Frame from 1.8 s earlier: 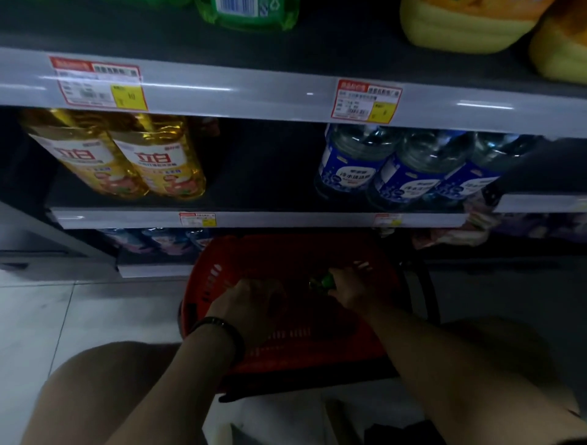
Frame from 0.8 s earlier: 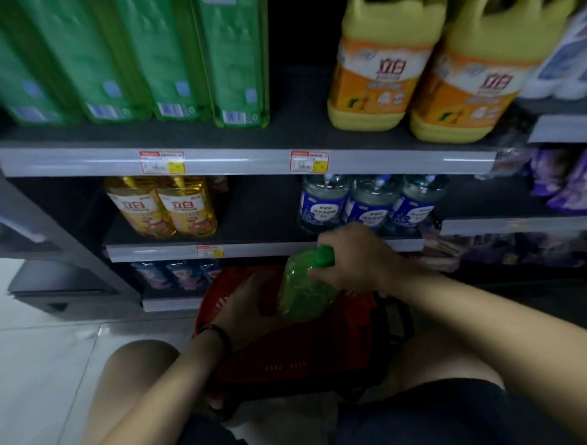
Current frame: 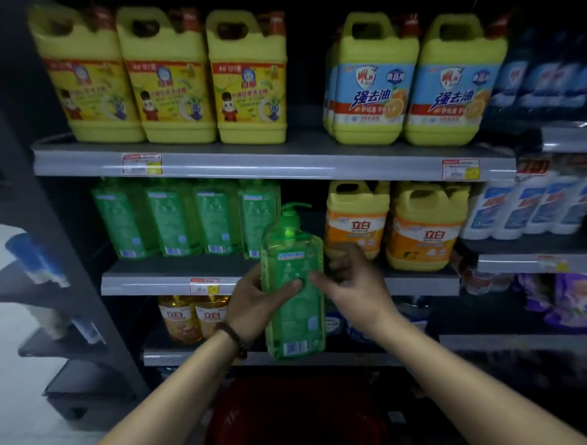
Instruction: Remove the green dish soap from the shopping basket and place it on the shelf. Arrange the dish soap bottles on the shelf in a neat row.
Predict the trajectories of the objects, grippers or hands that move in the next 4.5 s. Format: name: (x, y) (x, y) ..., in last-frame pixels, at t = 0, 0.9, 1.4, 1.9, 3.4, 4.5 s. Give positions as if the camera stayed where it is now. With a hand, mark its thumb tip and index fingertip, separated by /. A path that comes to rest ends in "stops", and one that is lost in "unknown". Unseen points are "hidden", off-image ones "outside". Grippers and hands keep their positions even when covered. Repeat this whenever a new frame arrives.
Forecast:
green dish soap pump bottle: (293, 289) (297, 222) (294, 224) (294, 217) (311, 201) (311, 201)
left hand: (299, 286)/(291, 270) (305, 225)/(287, 216) (284, 244)/(278, 225) (288, 223)/(289, 230) (354, 82)/(354, 98) (359, 124)/(339, 82)
right hand: (308, 273)/(330, 246) (279, 256)/(309, 216) (301, 260)/(316, 223) (303, 235)/(301, 223) (359, 119)/(397, 83) (385, 118)/(401, 102)

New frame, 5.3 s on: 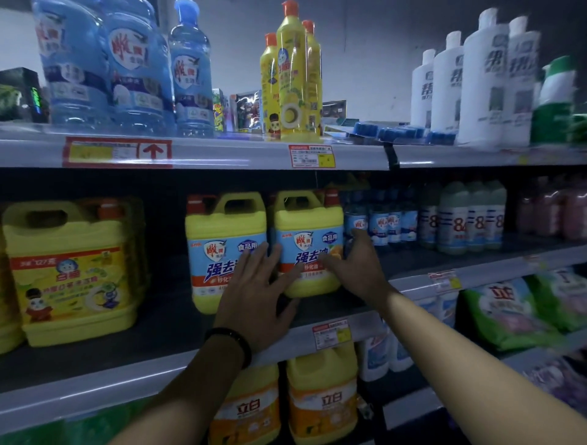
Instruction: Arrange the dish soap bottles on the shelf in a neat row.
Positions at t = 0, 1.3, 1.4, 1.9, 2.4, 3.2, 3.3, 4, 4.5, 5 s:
yellow jug with cartoon cat label: (72, 273) (72, 273) (72, 273) (72, 273) (72, 273) (72, 273) (72, 273) (49, 285) (58, 283) (69, 272)
left hand: (297, 300)/(298, 264) (320, 277)/(302, 246) (314, 279)/(297, 243) (245, 285)/(192, 229) (241, 287)/(189, 225) (20, 319)/(10, 289) (41, 320)/(21, 287) (56, 335)/(13, 276) (59, 328)/(43, 281) (32, 321)/(1, 280)
right hand: (321, 258)/(345, 240) (325, 269)/(344, 210) (316, 276)/(335, 208) (297, 273)/(333, 217) (296, 279)/(339, 219) (117, 308)/(137, 279) (93, 305)/(123, 270) (70, 294)/(74, 282) (71, 343)/(51, 280) (45, 340)/(39, 287)

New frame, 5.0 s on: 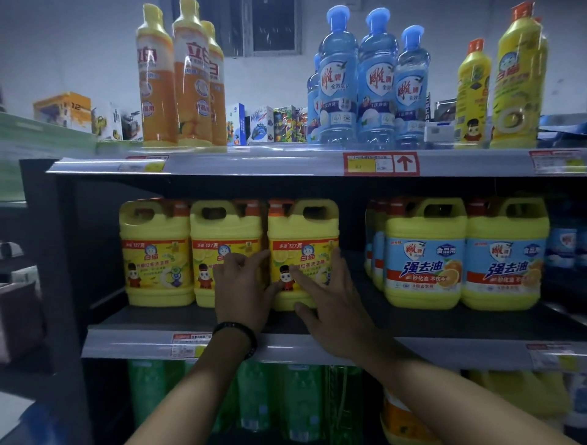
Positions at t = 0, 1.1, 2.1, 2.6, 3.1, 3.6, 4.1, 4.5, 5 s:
left hand: (279, 287)/(264, 254) (218, 277)/(211, 258) (180, 281)/(194, 266) (216, 304)/(223, 272) (150, 285)/(133, 259) (162, 274)/(136, 254) (153, 285)/(148, 273) (150, 297)/(150, 269) (158, 307)/(171, 268)
right hand: (297, 302)/(294, 262) (226, 291)/(247, 256) (217, 288)/(252, 244) (243, 284)/(260, 243) (206, 296)/(205, 270) (161, 304)/(180, 259) (141, 301)/(165, 275) (149, 296)/(172, 262) (181, 294)/(197, 255)

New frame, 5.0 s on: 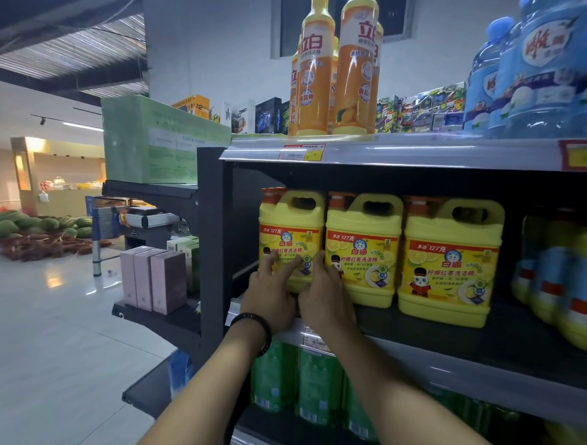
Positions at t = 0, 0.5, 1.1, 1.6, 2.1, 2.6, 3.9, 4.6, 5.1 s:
yellow jug with cartoon cat label: (449, 261) (448, 260) (441, 259) (429, 256) stops
left hand: (288, 292)/(300, 257) (337, 271)/(294, 225) (338, 278)/(294, 228) (328, 284)/(321, 265) outside outside outside outside outside
right hand: (309, 284)/(324, 248) (432, 271)/(509, 248) (425, 274)/(481, 259) (521, 328)/(537, 303) outside outside outside outside outside

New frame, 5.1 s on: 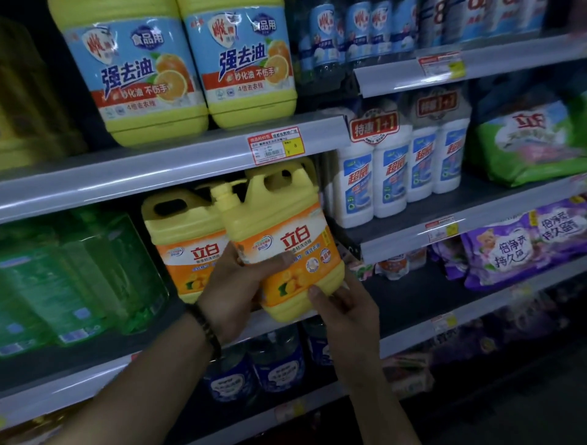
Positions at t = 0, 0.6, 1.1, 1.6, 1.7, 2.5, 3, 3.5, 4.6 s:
yellow jug with orange label: (283, 246) (295, 229) (305, 227) stops
yellow jug with orange label: (188, 246) (188, 246) (188, 246) (188, 246) (188, 246) (197, 244) (201, 250) (212, 249) (210, 253)
left hand: (290, 257)/(277, 232) (297, 250)/(278, 223) (299, 249)/(281, 223) (259, 269)/(257, 254) (226, 282)/(224, 273) (196, 253)/(185, 253) (176, 285)/(190, 289) (176, 224)/(193, 229) (200, 284)/(188, 256)
right hand: (314, 288)/(323, 261) (322, 277)/(335, 253) (319, 285)/(342, 253) (300, 289)/(317, 272) (274, 294)/(282, 277) (215, 305)/(222, 261) (191, 305)/(232, 249) (237, 292)/(260, 241) (234, 315)/(256, 263)

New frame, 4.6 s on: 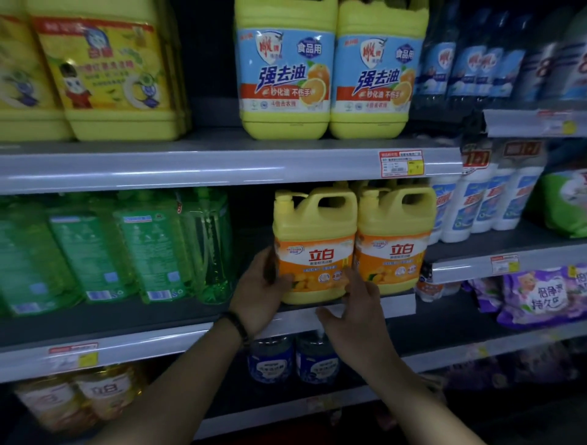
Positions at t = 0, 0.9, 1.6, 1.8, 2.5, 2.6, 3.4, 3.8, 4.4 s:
yellow jug with orange label: (315, 246) (247, 266) hidden hidden hidden hidden hidden hidden hidden
left hand: (294, 271)/(279, 244) outside outside outside outside outside outside outside outside
right hand: (318, 306)/(342, 262) (19, 326)/(22, 292) outside outside outside outside outside outside outside

